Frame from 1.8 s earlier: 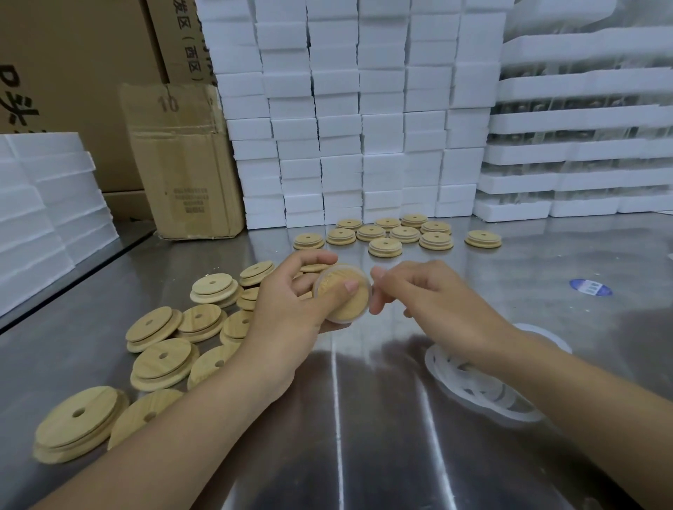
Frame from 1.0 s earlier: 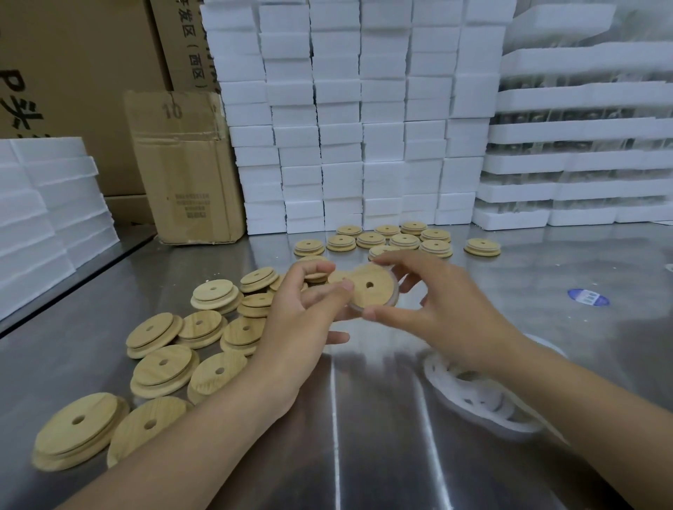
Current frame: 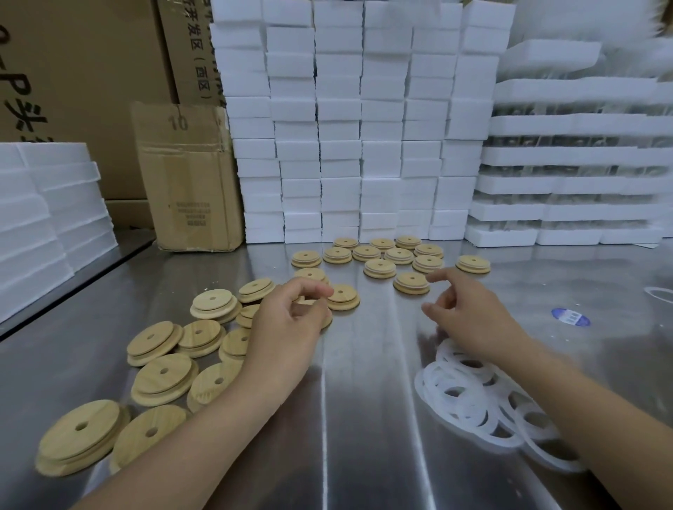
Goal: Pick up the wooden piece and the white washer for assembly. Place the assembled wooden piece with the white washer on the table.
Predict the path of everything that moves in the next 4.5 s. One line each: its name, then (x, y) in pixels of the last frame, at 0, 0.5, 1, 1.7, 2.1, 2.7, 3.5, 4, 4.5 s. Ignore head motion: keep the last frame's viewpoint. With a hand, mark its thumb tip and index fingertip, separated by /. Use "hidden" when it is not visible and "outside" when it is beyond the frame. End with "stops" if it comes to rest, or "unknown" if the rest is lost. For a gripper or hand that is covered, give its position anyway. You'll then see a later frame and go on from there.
round wooden lid: (343, 298) (343, 298) (343, 298) (345, 301) (345, 314) (360, 308) (380, 314) (381, 323) (380, 324)
left hand: (320, 302)/(334, 294) (331, 333)/(330, 308) (337, 329)/(330, 304) (352, 298)/(332, 287) (367, 317)/(338, 297) (360, 303)/(359, 283) (393, 321)/(392, 283) (384, 307)/(394, 297) (373, 308)/(384, 297)
right hand: (426, 303)/(425, 279) (414, 308)/(412, 277) (410, 296)/(411, 273) (397, 312)/(400, 308) (400, 319)/(403, 322) (430, 368)/(423, 363) (386, 311)/(392, 311) (395, 303)/(397, 308) (404, 322)/(409, 326)

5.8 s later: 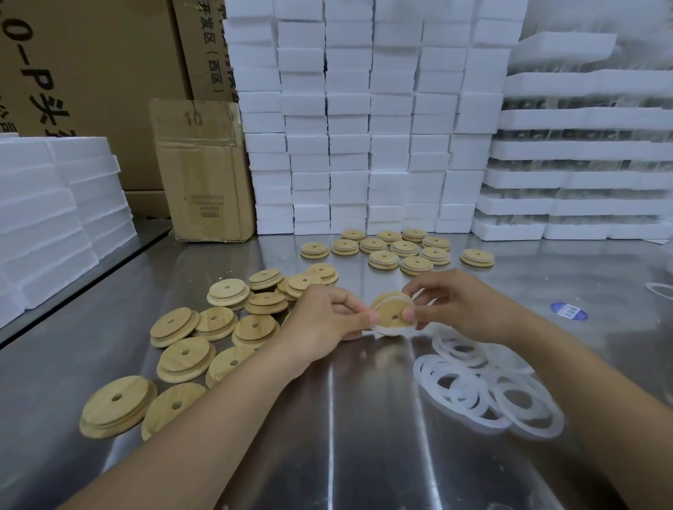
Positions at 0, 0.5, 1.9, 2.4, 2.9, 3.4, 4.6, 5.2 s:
round wooden lid: (394, 313) (395, 313) (411, 281) (405, 280) (403, 285) (407, 327) (391, 274) (391, 274)
round wooden lid: (303, 284) (303, 284) (303, 284) (303, 284) (303, 284) (303, 284) hidden (364, 344)
white silicone ring washer: (394, 319) (395, 321) (409, 285) (402, 282) (401, 287) (407, 330) (393, 277) (393, 277)
left hand: (377, 318)/(369, 318) (382, 325)/(378, 332) (387, 294)/(386, 304) (385, 293)/(381, 303) (385, 300)/(377, 310) (386, 309)/(377, 319) (341, 272)/(331, 267) (383, 350)/(372, 314)
right hand: (402, 313)/(404, 306) (404, 318)/(406, 319) (403, 262)/(394, 280) (398, 262)/(387, 270) (396, 267)/(387, 281) (396, 307)/(410, 309) (414, 291)/(409, 282) (435, 309)/(425, 303)

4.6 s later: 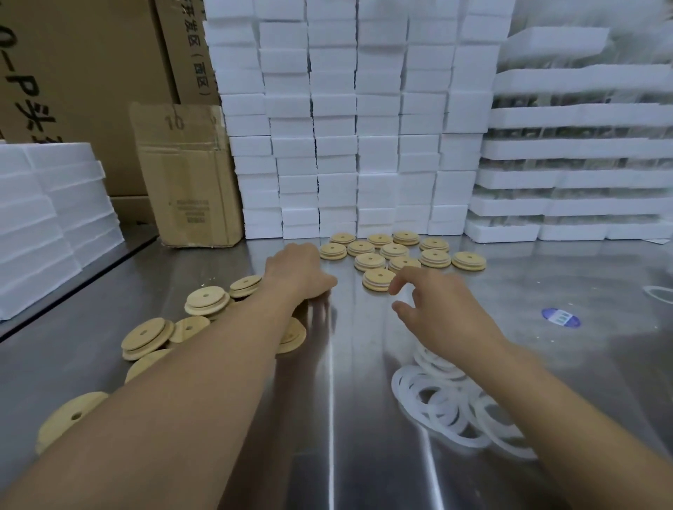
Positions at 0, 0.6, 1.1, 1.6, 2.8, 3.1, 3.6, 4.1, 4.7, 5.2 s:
round wooden lid: hidden (340, 357) (337, 332) (330, 328) (339, 336) (339, 334) (342, 331) (333, 333) (335, 332) (338, 337)
white silicone ring washer: hidden (442, 354) (446, 356) (365, 353) (340, 333) (340, 334) (343, 330) (336, 334) (335, 329) (340, 336)
left hand: (325, 278)/(315, 273) (359, 363)/(353, 323) (368, 344)/(342, 293) (332, 315)/(338, 304) (336, 316)/(355, 298) (336, 316)/(353, 297) (338, 317)/(345, 295) (341, 327)/(341, 307) (339, 323)/(340, 302) (342, 319)/(343, 306)
right hand: (396, 298)/(391, 289) (417, 317)/(407, 311) (432, 345)/(436, 337) (356, 333)/(360, 331) (359, 308)/(359, 313) (363, 317)/(365, 323) (366, 319)/(369, 318) (361, 316)/(365, 323) (358, 316)/(361, 322) (361, 313)/(362, 319)

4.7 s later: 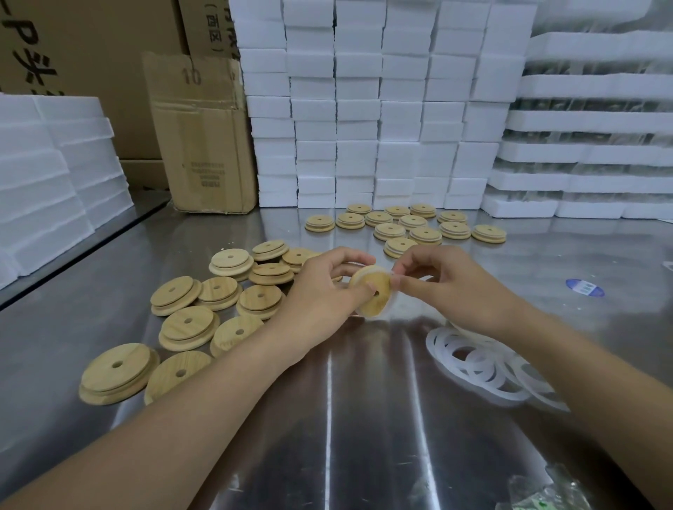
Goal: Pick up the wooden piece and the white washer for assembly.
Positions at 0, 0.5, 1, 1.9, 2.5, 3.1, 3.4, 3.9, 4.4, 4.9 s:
round wooden lid: (372, 291) (377, 295) (381, 289) (376, 294) (373, 276) (383, 264) (384, 268) (395, 308) (359, 234) (359, 234)
white silicone ring washer: (372, 288) (377, 295) (382, 287) (376, 291) (373, 277) (382, 264) (384, 271) (395, 311) (359, 236) (359, 236)
left hand: (372, 285)/(373, 264) (376, 280)/(378, 267) (374, 277)/(376, 267) (383, 283)/(379, 270) (369, 263)/(365, 255) (360, 247)/(369, 235) (361, 259)/(366, 245) (380, 307)/(386, 283) (321, 253)/(347, 241) (310, 264)/(320, 250)
right hand: (392, 277)/(395, 283) (396, 274)/(397, 280) (404, 275)/(406, 282) (399, 276)/(398, 284) (398, 261)/(397, 273) (400, 257)/(394, 258) (401, 259)/(396, 264) (397, 290)/(406, 293) (386, 304)/(389, 270) (388, 301)/(389, 278)

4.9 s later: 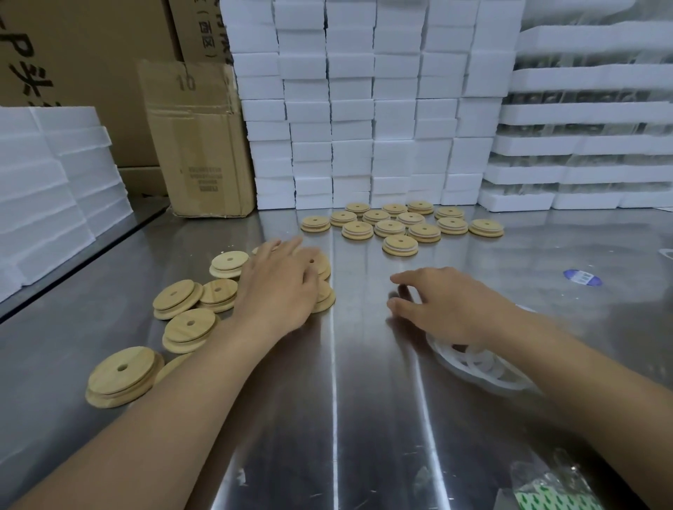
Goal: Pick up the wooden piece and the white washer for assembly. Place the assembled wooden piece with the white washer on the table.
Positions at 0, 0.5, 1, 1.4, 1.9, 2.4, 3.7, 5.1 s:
round wooden lid: (319, 266) (314, 270) (368, 275) (372, 289) (372, 290) (379, 293) (376, 286) (371, 285)
white silicone ring washer: hidden (474, 319) (477, 316) (474, 313) (418, 304) (380, 292) (377, 285) (374, 284)
left hand: (309, 263)/(319, 249) (318, 269)/(315, 254) (359, 266)/(363, 231) (376, 295)/(381, 266) (367, 274)/(385, 262) (372, 282)/(386, 254) (366, 287)/(377, 255) (376, 268)/(374, 257)
right hand: (388, 297)/(388, 275) (445, 309)/(433, 310) (455, 312)/(448, 309) (454, 293)/(449, 298) (422, 273)/(411, 270) (388, 269)/(390, 259) (396, 287)/(396, 272) (389, 265)/(380, 263)

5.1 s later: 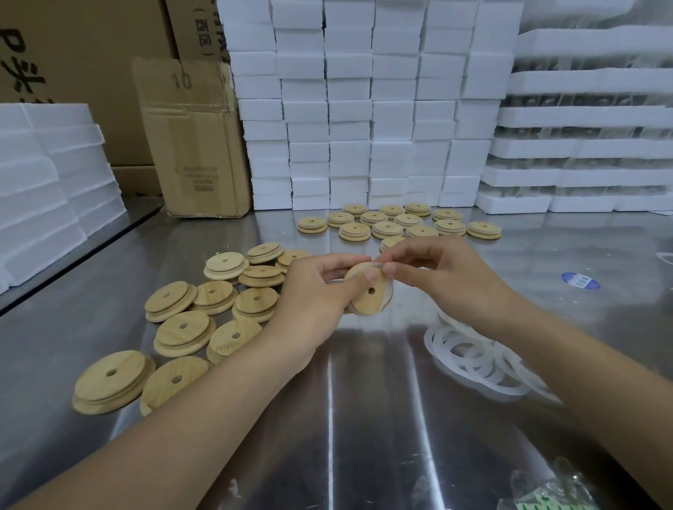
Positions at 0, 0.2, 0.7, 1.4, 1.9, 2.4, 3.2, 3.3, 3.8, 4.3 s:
round wooden lid: (369, 288) (372, 285) (363, 268) (366, 277) (374, 287) (374, 310) (322, 234) stops
white silicone ring washer: (371, 287) (374, 284) (364, 268) (366, 277) (374, 289) (374, 312) (322, 237) stops
left hand: (374, 271)/(371, 259) (372, 272)/(370, 260) (360, 255)/(354, 244) (360, 255)/(365, 247) (340, 256)/(352, 246) (323, 255)/(344, 245) (309, 248)/(330, 236) (297, 247)/(320, 232) (303, 265)/(300, 284) (316, 270)/(308, 262)
right hand: (387, 268)/(378, 266) (400, 271)/(403, 259) (387, 262)/(390, 264) (398, 248)/(396, 257) (383, 286)/(386, 274) (375, 305)/(383, 304) (359, 291)/(379, 247) (361, 294)/(379, 253) (471, 289)/(432, 301) (452, 312)/(446, 306)

